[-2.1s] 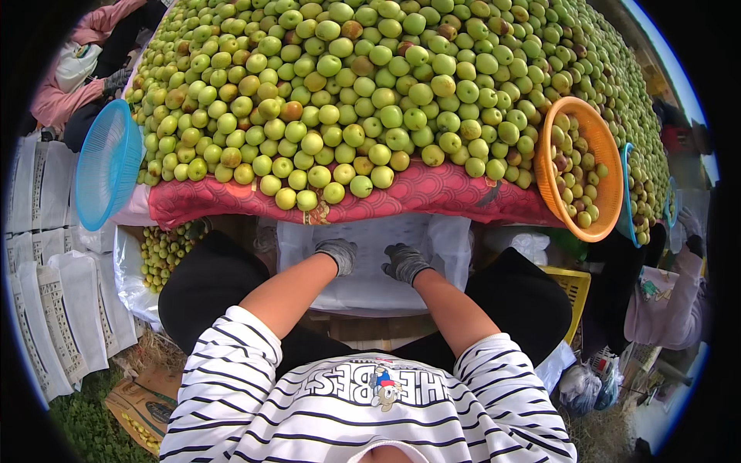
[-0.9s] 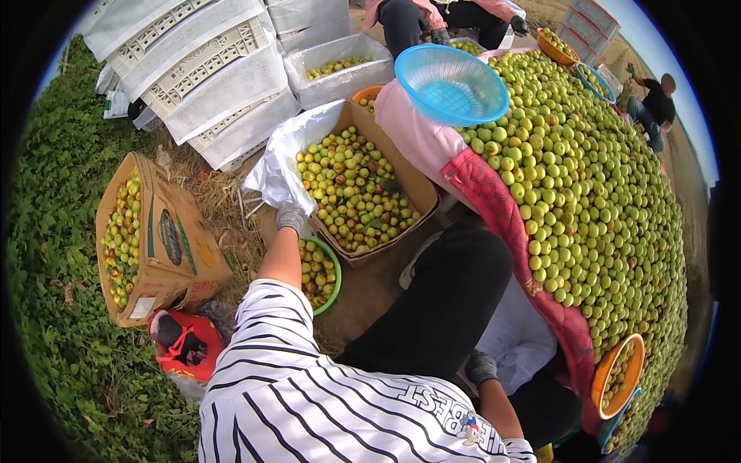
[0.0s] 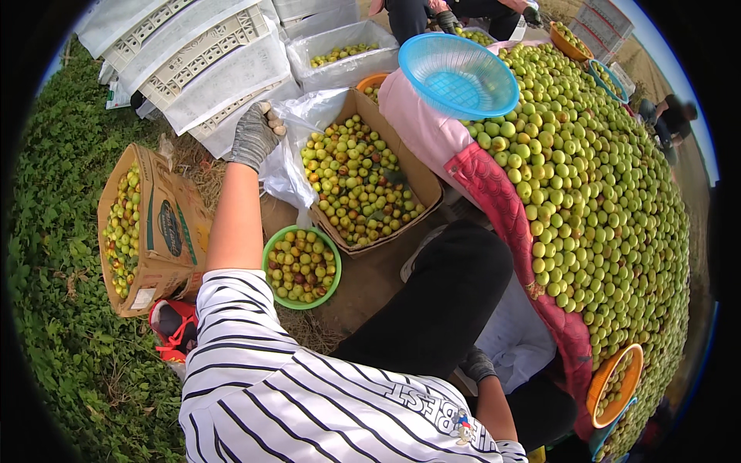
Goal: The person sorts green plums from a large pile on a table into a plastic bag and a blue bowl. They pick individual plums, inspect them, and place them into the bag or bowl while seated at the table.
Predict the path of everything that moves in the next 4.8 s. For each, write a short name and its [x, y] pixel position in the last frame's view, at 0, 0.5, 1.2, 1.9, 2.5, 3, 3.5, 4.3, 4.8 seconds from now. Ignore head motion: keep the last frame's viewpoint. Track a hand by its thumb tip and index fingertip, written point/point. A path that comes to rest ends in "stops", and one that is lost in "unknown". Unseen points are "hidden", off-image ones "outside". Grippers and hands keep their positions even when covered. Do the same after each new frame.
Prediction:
clear plastic bag: [296, 139] [486, 154] [608, 257] [613, 254] [604, 343] [543, 292] [534, 297] [575, 316] [568, 344]
left hand: [268, 105]/[267, 111] [627, 105]/[625, 81] unknown
right hand: [462, 356]/[468, 346] [503, 275]/[537, 242] [617, 308]/[615, 297] [667, 329]/[673, 321] [579, 432]/[588, 427] [532, 392]/[536, 384] [527, 389]/[531, 383] [528, 381]/[513, 375] [604, 400]/[602, 392]

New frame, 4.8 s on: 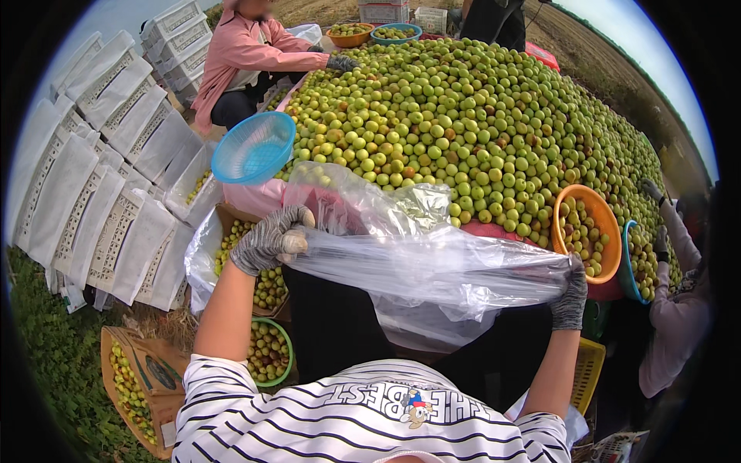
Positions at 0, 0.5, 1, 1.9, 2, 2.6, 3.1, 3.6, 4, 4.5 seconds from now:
clear plastic bag: [411, 257] [398, 193] [444, 256] [438, 226] [416, 223] [445, 225] [410, 246] [431, 220] [433, 328] [413, 331]
left hand: [301, 232]/[303, 225] [226, 152]/[231, 151] [393, 237]/[406, 208] [326, 159]/[316, 147] [304, 140]/[293, 132] [284, 165]/[284, 159] [248, 154]/[250, 143] [256, 153]/[253, 141] [340, 304]/[356, 302] [357, 342]/[361, 341]
right hand: [573, 259]/[565, 255] [588, 259]/[590, 252] [482, 240]/[483, 204] [571, 235]/[565, 218] [547, 277]/[535, 262] [596, 242]/[594, 223] [556, 282]/[552, 265] [603, 262]/[607, 250] [509, 381]/[509, 375] [427, 348]/[426, 347]

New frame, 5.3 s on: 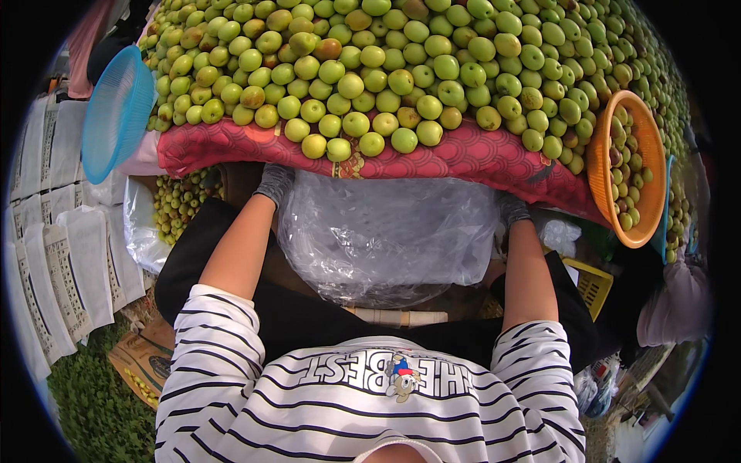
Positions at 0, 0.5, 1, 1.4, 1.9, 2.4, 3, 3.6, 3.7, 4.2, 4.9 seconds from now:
clear plastic bag: [386, 237] [391, 244] [395, 243] [393, 246] [397, 248] [395, 246] [395, 254] [396, 240] [395, 237] [394, 276] [398, 286]
white lined crate: [388, 231] [388, 231] [388, 231] [396, 242] [399, 240] [398, 236] [397, 244] [402, 238] stops
left hand: [294, 160]/[293, 150] [285, 196]/[282, 191] [301, 278]/[299, 271] [307, 276]/[304, 270] [315, 270]/[311, 264] [302, 179]/[297, 177] [301, 213]/[294, 210] [353, 228]/[356, 197] [352, 237]/[362, 197] [350, 237]/[350, 208] [351, 245]/[350, 220]
right hand: [501, 186]/[504, 185] [500, 190]/[503, 185] [505, 251]/[502, 238] [476, 270]/[476, 256] [482, 259]/[485, 246] [488, 211]/[495, 201] [496, 196]/[502, 190] [429, 217]/[427, 177] [436, 243]/[434, 203] [435, 221]/[432, 192] [429, 228]/[431, 203]

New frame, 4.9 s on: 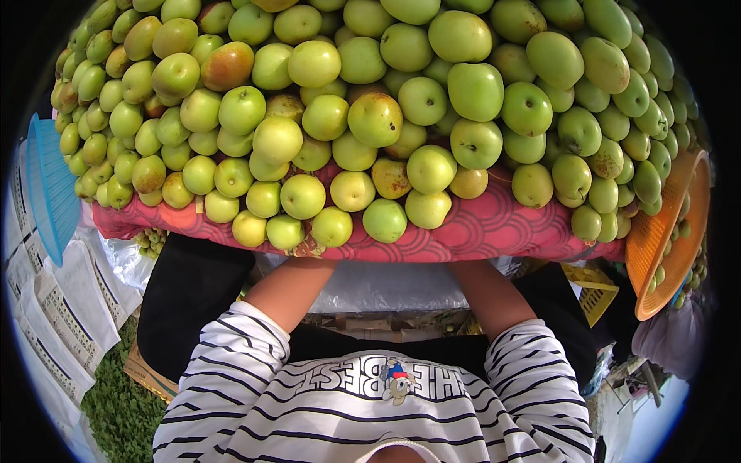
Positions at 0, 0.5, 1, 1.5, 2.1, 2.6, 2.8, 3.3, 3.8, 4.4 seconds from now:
clear plastic bag: [391, 287] [393, 296] [390, 258] [381, 213] [372, 251] stops
white lined crate: [391, 287] [391, 287] [391, 287] [380, 226] [372, 251] stops
handful of green plums: hidden hidden [288, 223] [288, 223] [344, 203] [365, 255] [340, 320] hidden hidden hidden
left hand: [338, 247]/[336, 215] [334, 249]/[330, 221] [373, 229]/[369, 191] [294, 204]/[283, 187] [322, 214]/[273, 130] [357, 272]/[361, 193] [331, 255]/[318, 196] [472, 141]/[495, 86] [286, 223]/[245, 156] [275, 254]/[223, 178]
right hand: [427, 220]/[430, 191] [437, 221]/[441, 197] [429, 198]/[444, 164] [480, 210]/[494, 198] [420, 208]/[471, 132] [394, 291]/[396, 217] [555, 326]/[577, 310] [518, 335]/[532, 335] [496, 367]/[513, 369] [426, 243]/[467, 183]

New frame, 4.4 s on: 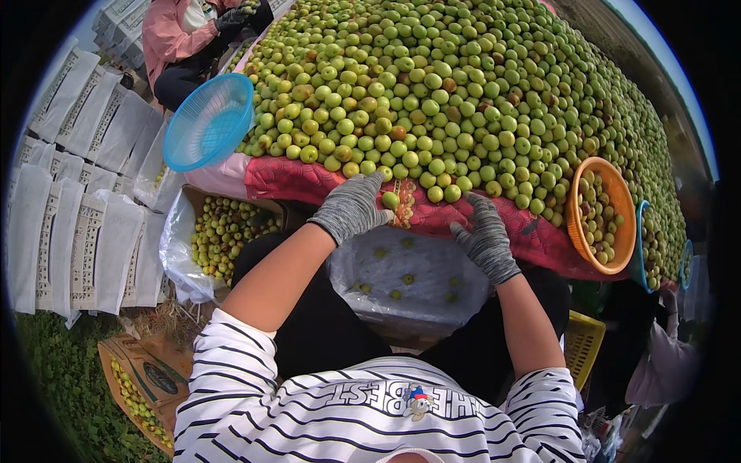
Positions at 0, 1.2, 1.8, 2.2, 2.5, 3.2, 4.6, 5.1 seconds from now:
handful of green plums: [434, 189] [415, 246] [394, 267] hidden hidden hidden hidden hidden
handful of green plums: hidden hidden hidden hidden [412, 192] [375, 176] [405, 258] [385, 260]
yellow-green plum: hidden hidden hidden hidden hidden [328, 124] [229, 133] [229, 133]
left hand: [386, 215]/[374, 174] [412, 272]/[415, 227] [412, 154]/[403, 129] [429, 221]/[442, 194] [373, 136]/[377, 125] [316, 108]/[337, 109] [407, 253]/[412, 231] [314, 191]/[301, 180]
right hand: [454, 227]/[469, 196] [432, 238]/[417, 227] [435, 247]/[437, 228] [452, 191]/[461, 170] [441, 156]/[451, 141] [381, 149]/[391, 122] [416, 267]/[420, 246] [422, 199]/[425, 183]

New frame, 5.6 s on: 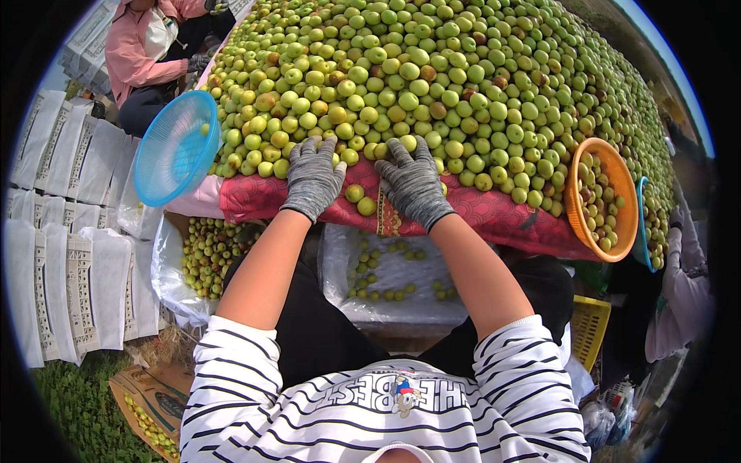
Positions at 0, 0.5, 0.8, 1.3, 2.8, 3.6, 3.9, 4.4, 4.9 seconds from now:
yellow-green plum: hidden [377, 163] [365, 153] [337, 160] [189, 139] [189, 139] hidden hidden hidden
handful of green plums: hidden hidden [392, 195] [392, 195] [392, 195] [392, 195] [402, 193] [412, 208] [396, 263]
left hand: [341, 167]/[331, 138] [381, 175]/[387, 154] [373, 158]/[372, 143] [352, 149]/[355, 146] [229, 117]/[242, 111] [319, 206]/[298, 155] [393, 230]/[374, 161] [409, 243]/[416, 185] [394, 286]/[402, 251]
right hand: [386, 182]/[376, 164] [447, 173]/[452, 151] [426, 154]/[436, 140] [407, 94]/[417, 72] [353, 86]/[355, 74] [430, 222]/[452, 168] [408, 215]/[429, 167] [413, 234]/[414, 188] [406, 252]/[412, 236]

